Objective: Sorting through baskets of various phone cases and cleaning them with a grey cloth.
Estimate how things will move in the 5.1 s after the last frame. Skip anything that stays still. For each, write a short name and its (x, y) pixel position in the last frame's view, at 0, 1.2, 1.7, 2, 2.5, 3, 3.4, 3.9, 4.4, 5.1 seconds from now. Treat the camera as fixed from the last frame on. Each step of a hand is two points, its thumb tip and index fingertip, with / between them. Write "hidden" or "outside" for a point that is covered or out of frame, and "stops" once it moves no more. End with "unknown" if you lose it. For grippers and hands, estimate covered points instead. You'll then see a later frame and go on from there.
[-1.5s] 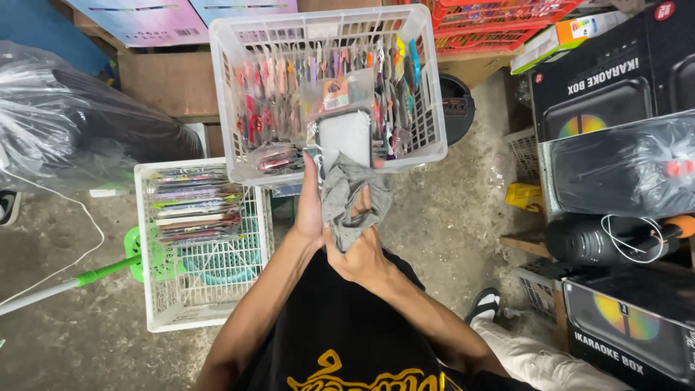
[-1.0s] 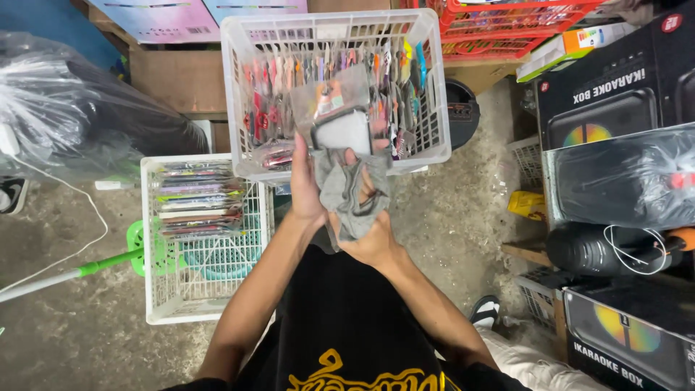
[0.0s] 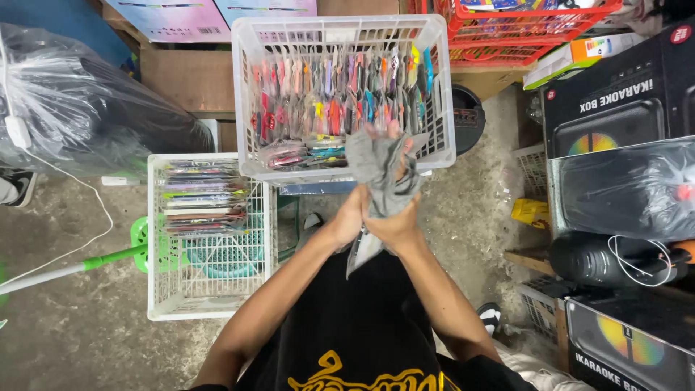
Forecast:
grey cloth: (384, 172) (387, 152) (365, 120) (353, 132) (347, 181) (348, 181) (351, 214) (383, 198) (375, 191) (354, 199)
packaged pink Hello Kitty phone case: (367, 223) (363, 214) (343, 174) (332, 173) (317, 134) (318, 125) (336, 126) (293, 120) (330, 130) (343, 120)
left hand: (371, 180)/(402, 169) (363, 165)/(375, 159) (310, 120)/(347, 124) (294, 109)/(326, 101) (275, 93)/(303, 86) (283, 109)/(316, 100) (298, 126)/(315, 105) (246, 106)/(288, 84) (303, 116)/(344, 104) (286, 127)/(322, 103)
right hand: (358, 192)/(383, 148) (361, 181)/(365, 154) (354, 165)/(361, 120) (355, 168)/(343, 128) (355, 218)/(338, 174) (339, 208)/(343, 166) (369, 177)/(361, 161) (396, 193)/(390, 179) (365, 198)/(366, 182) (343, 202)/(342, 184)

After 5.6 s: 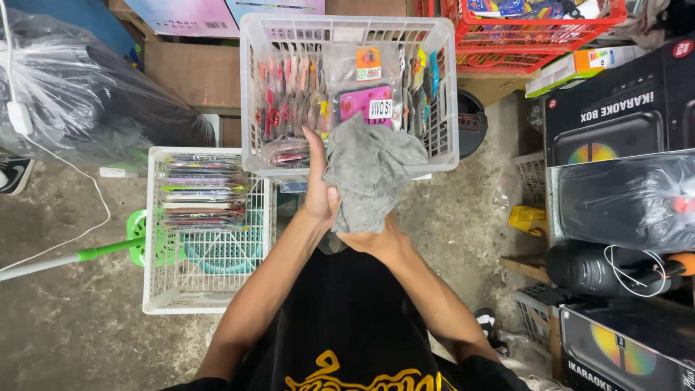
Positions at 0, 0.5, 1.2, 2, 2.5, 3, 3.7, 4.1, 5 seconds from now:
grey cloth: (367, 172) (368, 165) (399, 143) (411, 139) (410, 148) (433, 158) (440, 140) (414, 119) (420, 133)
packaged pink Hello Kitty phone case: (364, 111) (371, 105) (365, 179) (367, 178) (365, 180) (378, 186) (387, 177) (366, 162) (351, 161)
left hand: (301, 133)/(371, 129) (306, 114)/(355, 97) (348, 175)/(379, 186) (378, 202)/(392, 156) (370, 205)/(386, 166) (380, 219)/(396, 162) (391, 217)/(389, 139) (367, 196)/(366, 126) (353, 155)/(352, 140)
right hand: (334, 192)/(331, 169) (336, 176)/(335, 149) (364, 165)/(366, 158) (379, 149)/(406, 101) (376, 157)/(401, 101) (397, 159)/(438, 111) (420, 139)/(422, 128) (395, 124)/(391, 116) (380, 158)/(387, 130)

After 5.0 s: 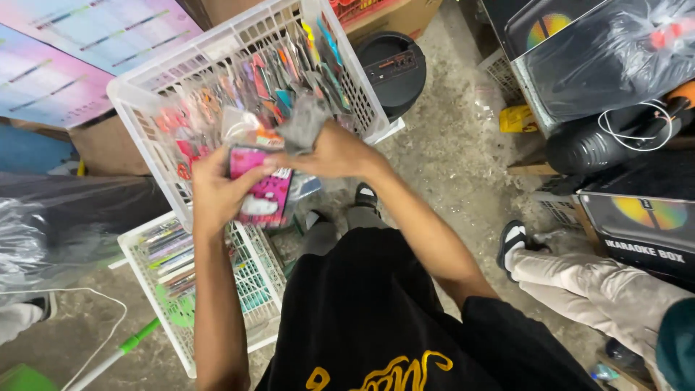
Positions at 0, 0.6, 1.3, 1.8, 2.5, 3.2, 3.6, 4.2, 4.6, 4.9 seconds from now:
grey cloth: (304, 123) (385, 95) (356, 121) (385, 131) (370, 143) (360, 167) (340, 161) (308, 164) (289, 164) (274, 164)
packaged pink Hello Kitty phone case: (258, 179) (347, 138) hidden hidden hidden hidden hidden hidden hidden hidden
black phone case in yellow-tagged packet: hidden hidden hidden hidden (207, 283) (143, 271) (188, 155) (244, 134) (238, 125) (234, 114)
left hand: (267, 167)/(260, 153) (346, 138)/(339, 135) (283, 142)/(277, 137) (184, 291)/(188, 292) (206, 289)/(203, 282) (136, 280)/(136, 269) (172, 168)/(202, 140) (206, 133)/(251, 112) (199, 123)/(248, 96) (199, 118)/(247, 97)
right hand: (274, 168)/(269, 136) (355, 112)/(362, 105) (355, 132)/(360, 126) (353, 121)/(388, 113) (389, 104)/(389, 109) (380, 152)/(364, 143) (347, 148)/(340, 131) (293, 196)/(299, 200) (274, 192)/(279, 193) (260, 202)/(267, 202)

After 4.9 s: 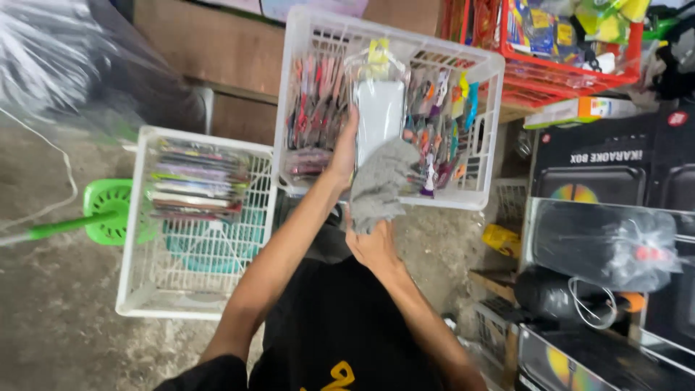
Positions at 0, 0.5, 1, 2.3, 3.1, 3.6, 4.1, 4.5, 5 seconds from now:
grey cloth: (382, 182) (385, 221) (390, 229) (374, 207) (394, 202) (382, 223) (396, 212) (391, 218) (402, 206)
black phone case in yellow-tagged packet: (379, 122) (394, 155) (403, 163) (373, 156) (400, 158) (377, 171) (391, 159) (378, 157) (391, 149)
left hand: (350, 106)/(398, 114) (355, 144)/(408, 149) (364, 151)/(421, 160) (341, 151)/(396, 154) (364, 167)/(412, 166) (341, 155)/(399, 153) (345, 166)/(412, 168) (340, 160)/(389, 150) (348, 175)/(398, 170)
right hand: (349, 207)/(352, 210) (357, 248)/(361, 227) (358, 253)/(363, 234) (347, 236)/(347, 213) (362, 229)/(363, 213) (353, 253)/(352, 235) (363, 242)/(363, 223) (361, 250)/(362, 227) (369, 240)/(368, 219)

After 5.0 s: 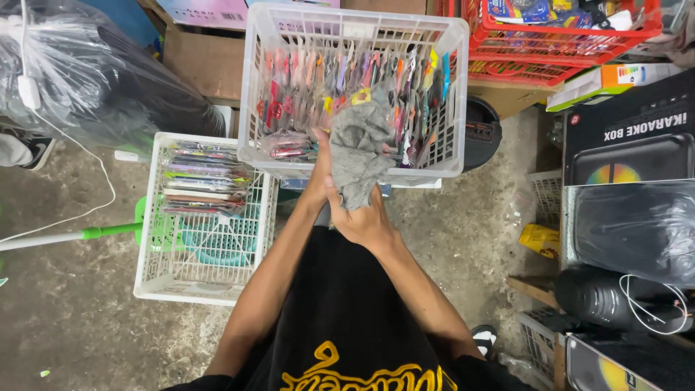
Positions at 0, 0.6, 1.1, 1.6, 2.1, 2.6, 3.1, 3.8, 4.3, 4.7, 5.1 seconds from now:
grey cloth: (359, 148) (369, 146) (387, 137) (397, 127) (402, 109) (406, 107) (387, 137) (364, 157) (411, 133) (376, 154) (356, 173)
black phone case in yellow-tagged packet: (356, 102) (348, 124) (364, 136) (369, 140) (380, 153) (383, 169) (335, 148) (327, 109) (311, 99) (320, 98) (321, 95)
left hand: (314, 128)/(369, 126) (336, 146)/(352, 94) (362, 160)/(363, 103) (380, 170)/(374, 111) (390, 184)/(392, 129) (395, 199)/(402, 143) (287, 98)/(347, 100) (329, 108)/(333, 90) (288, 95)/(331, 80) (304, 95)/(349, 83) (299, 89)/(348, 78)
right hand: (328, 183)/(327, 163) (346, 171)/(341, 147) (379, 150)/(371, 128) (388, 144)/(378, 122) (415, 126)/(406, 104) (435, 106)/(417, 95) (401, 126)/(378, 123) (341, 171)/(341, 158) (394, 149)/(392, 125) (351, 174)/(353, 152) (327, 199)/(326, 184)

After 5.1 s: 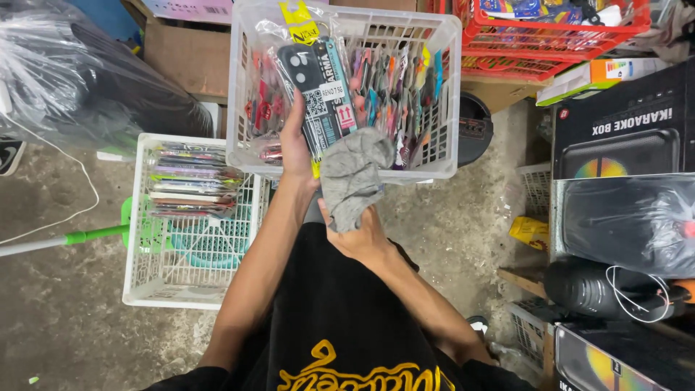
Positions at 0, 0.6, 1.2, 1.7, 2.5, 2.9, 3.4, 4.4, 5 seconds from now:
grey cloth: (353, 176) (353, 157) (354, 172) (362, 145) (374, 132) (391, 119) (414, 96) (402, 138) (402, 139)
black phone case in yellow-tagged packet: (317, 96) (334, 94) (336, 101) (342, 95) (348, 112) (351, 182) (388, 154) (260, 86) (261, 75)
left hand: (294, 89)/(345, 78) (301, 109)/(358, 95) (278, 77)/(359, 73) (313, 108)/(364, 99) (344, 144)/(345, 112) (361, 141)/(374, 107) (401, 193)/(396, 114) (252, 43)/(245, 13) (271, 63)/(221, 9)
right hand: (323, 202)/(322, 187) (318, 185)/(318, 171) (330, 205)/(327, 184) (329, 180)/(329, 157) (344, 167)/(340, 142) (366, 151)/(361, 123) (441, 117)/(409, 109) (401, 143)/(394, 134) (399, 146)/(389, 140)

